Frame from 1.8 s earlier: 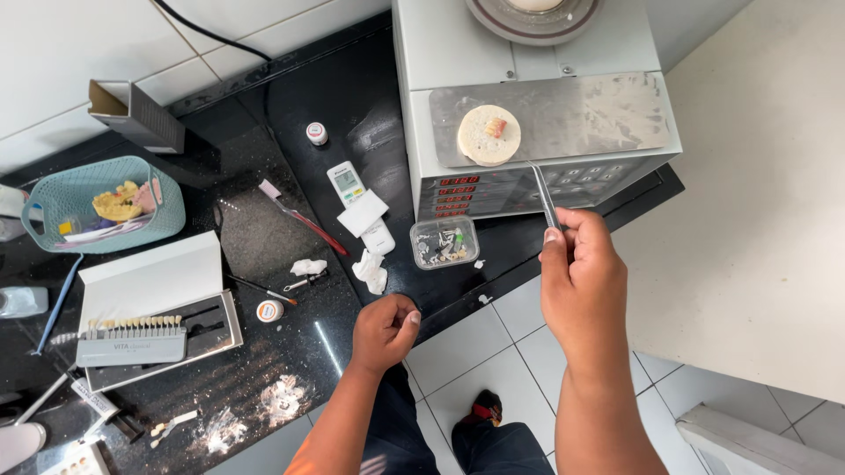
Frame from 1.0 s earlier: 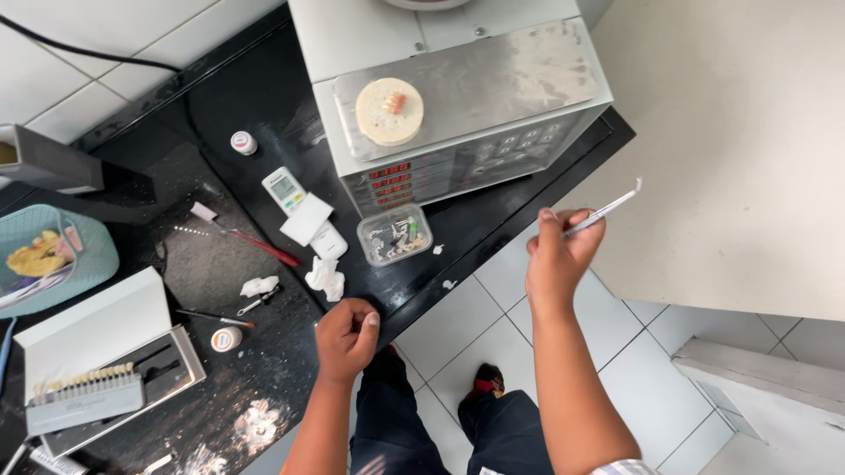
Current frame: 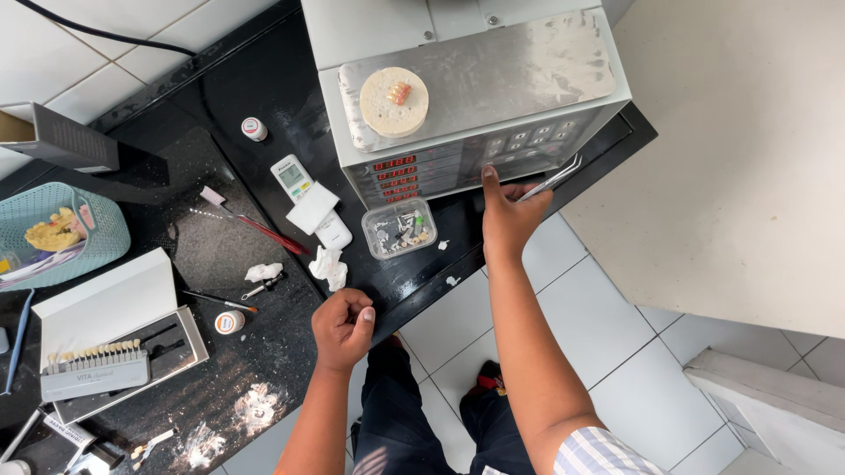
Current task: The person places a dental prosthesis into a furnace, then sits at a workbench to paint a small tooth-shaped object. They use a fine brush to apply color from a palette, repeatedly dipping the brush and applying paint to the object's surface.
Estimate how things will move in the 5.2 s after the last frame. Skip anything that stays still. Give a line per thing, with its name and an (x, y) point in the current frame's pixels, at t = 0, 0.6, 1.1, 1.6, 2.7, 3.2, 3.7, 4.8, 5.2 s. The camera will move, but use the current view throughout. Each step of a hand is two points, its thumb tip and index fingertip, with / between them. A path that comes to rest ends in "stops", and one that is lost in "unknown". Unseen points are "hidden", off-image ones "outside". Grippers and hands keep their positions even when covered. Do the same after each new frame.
curved metal tweezers: (548, 182) (553, 184) (567, 287) (651, 414) hidden hidden hidden outside (128, 441)
left hand: (370, 306)/(365, 304) (372, 297)/(367, 295) (372, 291)/(367, 289) (375, 283)/(371, 281) (391, 293)/(383, 294) (400, 293)/(384, 292) (387, 433)/(383, 414) outside outside
right hand: (488, 161)/(524, 176) (486, 155)/(528, 177) (533, 272)/(554, 297) (625, 395)/(628, 414) (366, 415)/(380, 440) unknown

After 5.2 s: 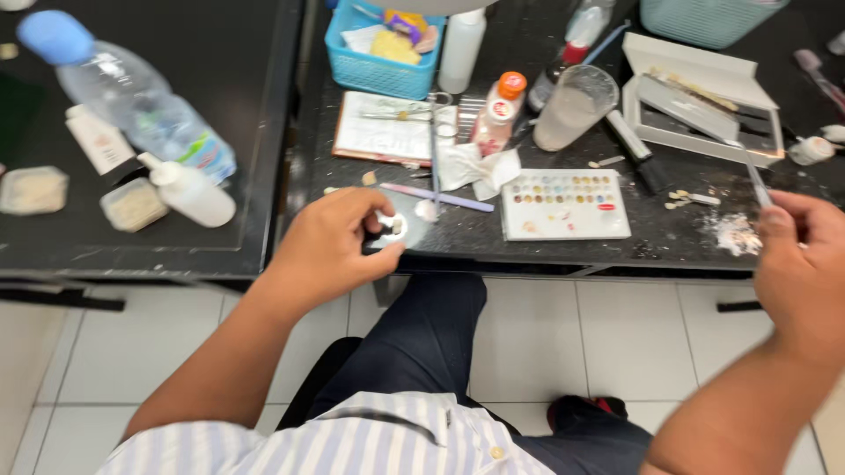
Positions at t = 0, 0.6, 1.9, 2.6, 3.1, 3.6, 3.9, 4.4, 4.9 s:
curved metal tweezers: (758, 185) hidden (629, 160) stops
small white tooth-shaped crown piece: (397, 227) (404, 229) (407, 248) (427, 213) (479, 256) hidden hidden hidden (507, 350)
fine dark-handled paintbrush: (434, 156) (434, 156) (464, 153) (623, 177) (606, 171) hidden hidden hidden hidden
left hand: (393, 249)/(385, 219) (404, 247)/(397, 222) (407, 255)/(399, 240) (426, 222)/(426, 207) (469, 234)/(465, 226) (458, 332)/(465, 325) (474, 359)/(482, 339) (475, 351)/(475, 340) (498, 357)/(497, 347)

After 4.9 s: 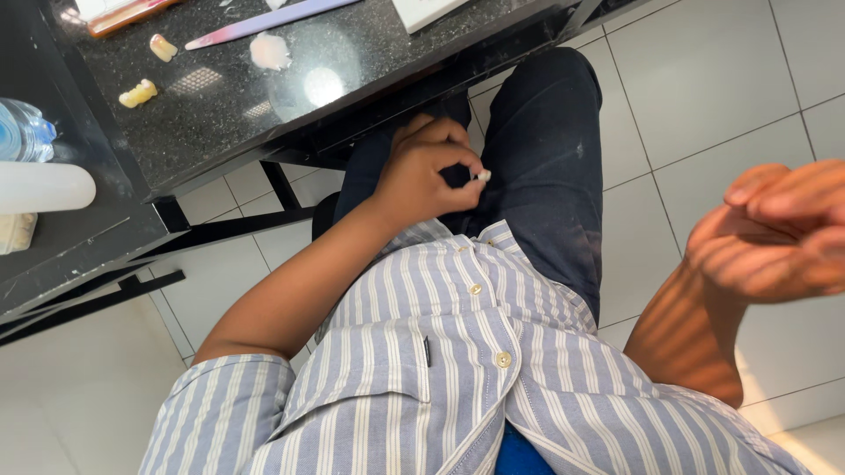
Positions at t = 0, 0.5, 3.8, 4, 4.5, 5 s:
small white tooth-shaped crown piece: (483, 175) (454, 224) outside outside outside outside
fine dark-handled paintbrush: hidden outside hidden hidden hidden (614, 39)
left hand: (481, 186)/(474, 177) (451, 234)/(437, 220) (342, 19)/outside (349, 21)/(323, 3) outside outside
right hand: (841, 228)/(796, 220) outside/(834, 205) unknown

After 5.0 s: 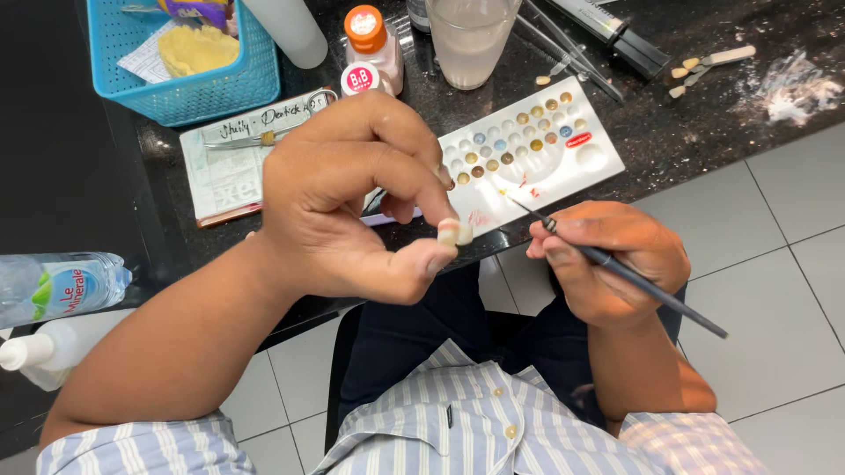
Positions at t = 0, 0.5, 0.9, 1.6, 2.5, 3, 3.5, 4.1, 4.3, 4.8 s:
small white tooth-shaped crown piece: (454, 232) (447, 194) (517, 270) (510, 322) (429, 219) (438, 215) (446, 231) (450, 262) (455, 270) (455, 269)
fine dark-handled paintbrush: (621, 269) (597, 275) (632, 257) (605, 244) (610, 276) (612, 276) (654, 228) (618, 322) (608, 330) (584, 342)
left hand: (443, 249)/(432, 214) (434, 219)/(420, 189) (505, 295)/(489, 262) (484, 340)/(478, 314) (424, 237)/(407, 211) (435, 235)/(417, 210) (436, 253)/(427, 225) (443, 291)/(428, 257) stops
right hand: (556, 239)/(578, 227) (520, 235)/(549, 231) (554, 224)/(580, 208) (545, 217)/(569, 207) (539, 237)/(549, 233) (539, 239)/(550, 241) (627, 226)/(608, 214) (537, 281)/(565, 263) (532, 291)/(557, 277) (505, 293)/(544, 281)

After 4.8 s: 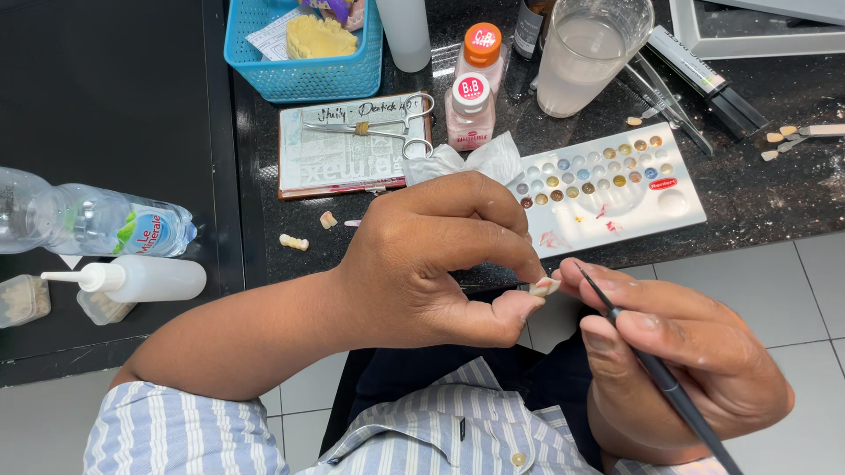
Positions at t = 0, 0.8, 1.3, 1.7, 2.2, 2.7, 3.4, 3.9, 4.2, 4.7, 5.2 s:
small white tooth-shaped crown piece: (544, 286) (544, 288) (546, 293) (543, 296) (543, 296) (542, 295) (544, 294) (544, 294) (545, 295) (541, 279) (535, 271)
fine dark-handled paintbrush: (667, 383) (654, 389) (660, 392) (648, 396) (647, 398) (647, 397) (653, 396) (652, 397) (653, 397) (755, 351) (699, 316)
right hand: (586, 320)/(632, 315) (578, 332)/(622, 327) (589, 339)/(639, 334) (572, 337)/(622, 333) (575, 336)/(625, 332) (573, 337)/(625, 336) (581, 334)/(631, 335) (583, 336)/(632, 338) (582, 343)/(634, 338) (657, 289)/(686, 288) (589, 268)/(613, 263)

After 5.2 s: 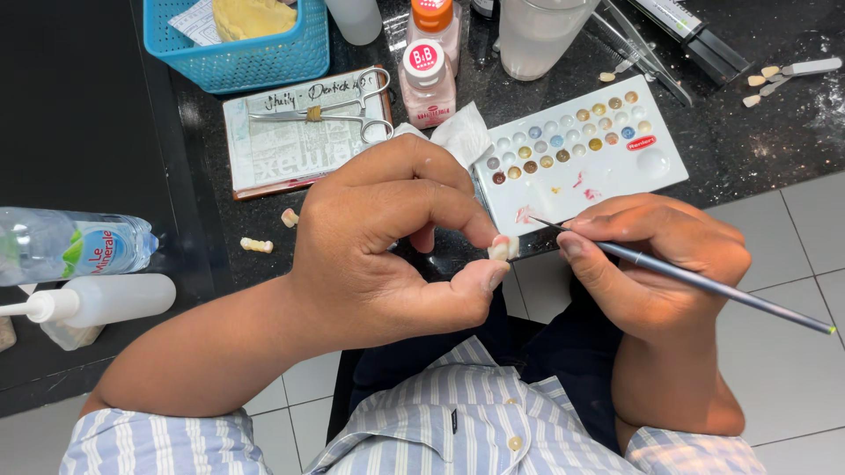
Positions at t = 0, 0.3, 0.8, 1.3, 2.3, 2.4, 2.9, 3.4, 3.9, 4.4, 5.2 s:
small white tooth-shaped crown piece: (503, 248) (507, 252) (509, 256) (505, 257) (516, 255) (516, 257) (519, 261) (516, 257) (519, 254) (528, 263) (531, 269)
fine dark-handled paintbrush: (684, 274) (684, 276) (678, 272) (673, 267) (686, 270) (685, 271) (678, 271) (679, 267) (699, 258) (707, 324) (660, 363)
left hand: (495, 272)/(478, 240) (501, 276)/(483, 244) (499, 279)/(488, 242) (497, 280)/(486, 246) (504, 281)/(490, 250) (507, 280)/(493, 249) (509, 282)/(495, 250) (510, 280)/(496, 248) (509, 278)/(497, 248) (514, 288)/(506, 255) (521, 284)/(512, 260)
right hand: (566, 235)/(591, 228) (570, 236)/(590, 229) (568, 228)/(586, 227) (568, 229)/(589, 230) (572, 237)/(598, 237) (570, 235)/(598, 236) (566, 231)/(590, 230) (571, 223)/(594, 231) (590, 236)/(608, 239) (628, 295)/(646, 272) (577, 319)/(613, 311)

